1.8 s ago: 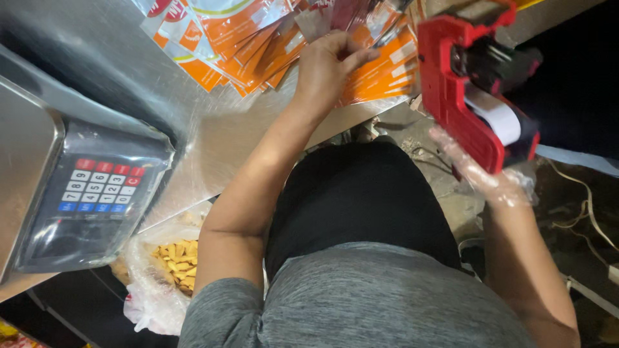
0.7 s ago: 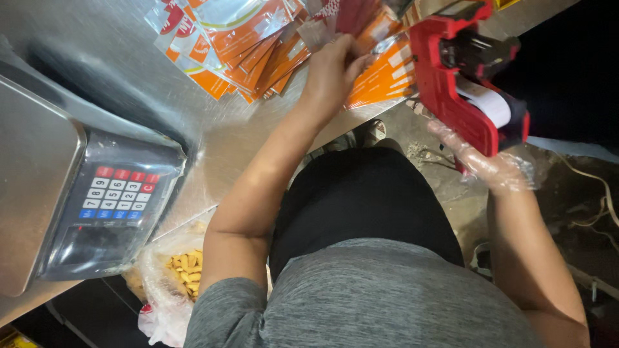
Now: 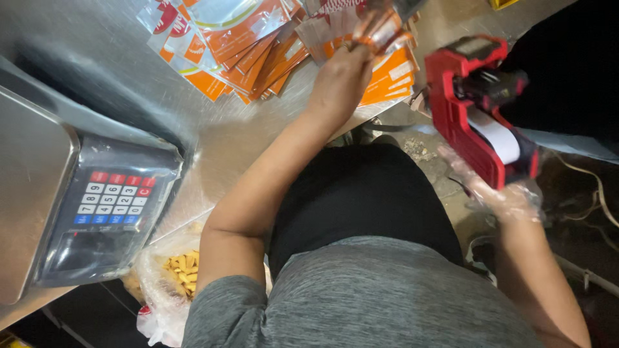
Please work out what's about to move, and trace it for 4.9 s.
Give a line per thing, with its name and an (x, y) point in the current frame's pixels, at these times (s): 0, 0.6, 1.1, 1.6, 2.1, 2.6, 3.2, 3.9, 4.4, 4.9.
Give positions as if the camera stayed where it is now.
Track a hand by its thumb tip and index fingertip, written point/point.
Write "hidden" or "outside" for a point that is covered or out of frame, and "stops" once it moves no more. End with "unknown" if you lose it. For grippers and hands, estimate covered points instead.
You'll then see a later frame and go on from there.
red price label gun: (478, 111) (477, 105) (472, 107) (478, 104) (457, 91) (474, 111) (440, 86) (466, 103) (453, 99) (468, 106)
bunch of orange and clear plastic pouches: (356, 21) (314, 17) (224, 43) (230, 38) stops
bunch of orange and clear plastic pouches: hidden (362, 54) (362, 54) (346, 38) (344, 31) (357, 28) stops
left hand: (371, 63)/(367, 60) (322, 42)/(325, 9) (267, 71)/(263, 31) (358, 78)/(360, 59) (350, 58)/(356, 37) (366, 72)/(367, 63) (366, 52)/(370, 29) (373, 61)/(363, 57) (367, 70)/(377, 51) (376, 66)/(360, 62)
right hand: (440, 161)/(463, 118) (459, 163)/(464, 136) (444, 157)/(449, 131) (490, 137)/(466, 124) (442, 149)/(438, 121) (447, 162)/(462, 126) (431, 149)/(453, 118) (441, 152)/(448, 116) (443, 153)/(485, 120) (438, 152)/(450, 115)

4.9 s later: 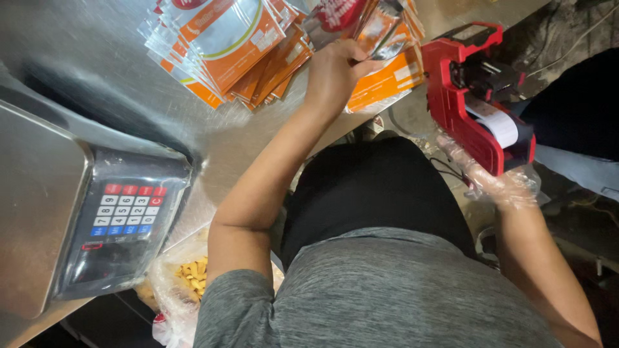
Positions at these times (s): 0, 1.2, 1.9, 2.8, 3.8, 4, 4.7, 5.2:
red price label gun: (474, 99) (450, 98) (481, 100) (485, 101) (466, 93) (484, 109) (495, 94) (482, 86)
bunch of orange and clear plastic pouches: (356, 25) (358, 32) (355, 27) (364, 29) (363, 33) (362, 33) (371, 32) (366, 30)
left hand: (378, 63)/(363, 60) (378, 61)/(370, 54) (367, 71)/(389, 36) (386, 64)/(375, 58) (378, 75)/(392, 53) (380, 79)/(383, 58) (390, 64)/(373, 62) (382, 64)/(391, 39)
right hand: (445, 147)/(456, 108) (437, 148)/(446, 126) (459, 147)/(470, 109) (451, 149)/(470, 115) (455, 147)/(464, 117) (479, 165)/(490, 131) (464, 147)/(466, 117) (457, 143)/(463, 111)

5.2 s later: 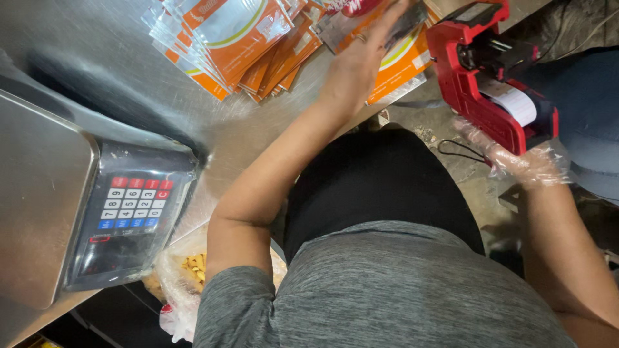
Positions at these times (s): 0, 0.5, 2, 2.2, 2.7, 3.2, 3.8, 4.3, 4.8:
red price label gun: (488, 77) (494, 97) (500, 86) (486, 78) (518, 93) (488, 69) (521, 80) (501, 76) (493, 83)
left hand: (385, 55)/(393, 28) (399, 83)/(393, 47) (395, 58)/(384, 54) (389, 55)/(395, 24) (395, 68)/(393, 56) (388, 49)/(387, 34) (389, 73)/(387, 57) (390, 59)/(379, 56) (387, 65)/(389, 48)
right hand: (462, 136)/(468, 103) (487, 161)/(489, 115) (476, 132)/(486, 101) (470, 124)/(477, 97) (498, 137)/(510, 105) (470, 117)/(480, 84) (489, 130)/(498, 101) (476, 135)/(477, 99) (493, 135)/(503, 106)

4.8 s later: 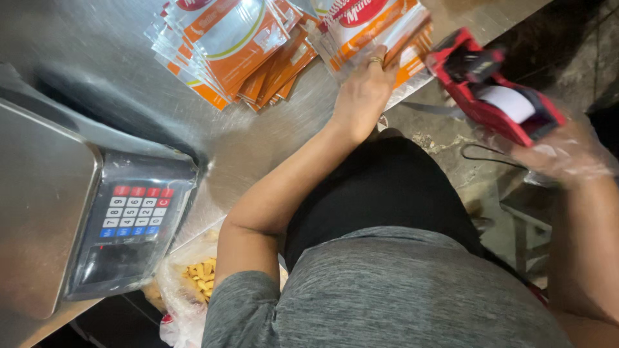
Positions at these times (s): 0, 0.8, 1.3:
red price label gun: (491, 90) (470, 95) (493, 93)
left hand: (386, 74)/(387, 58) (393, 70)/(392, 40) (386, 72)/(382, 66)
right hand: (493, 141)/(502, 112) (497, 117)/(493, 115) (466, 140)/(484, 109)

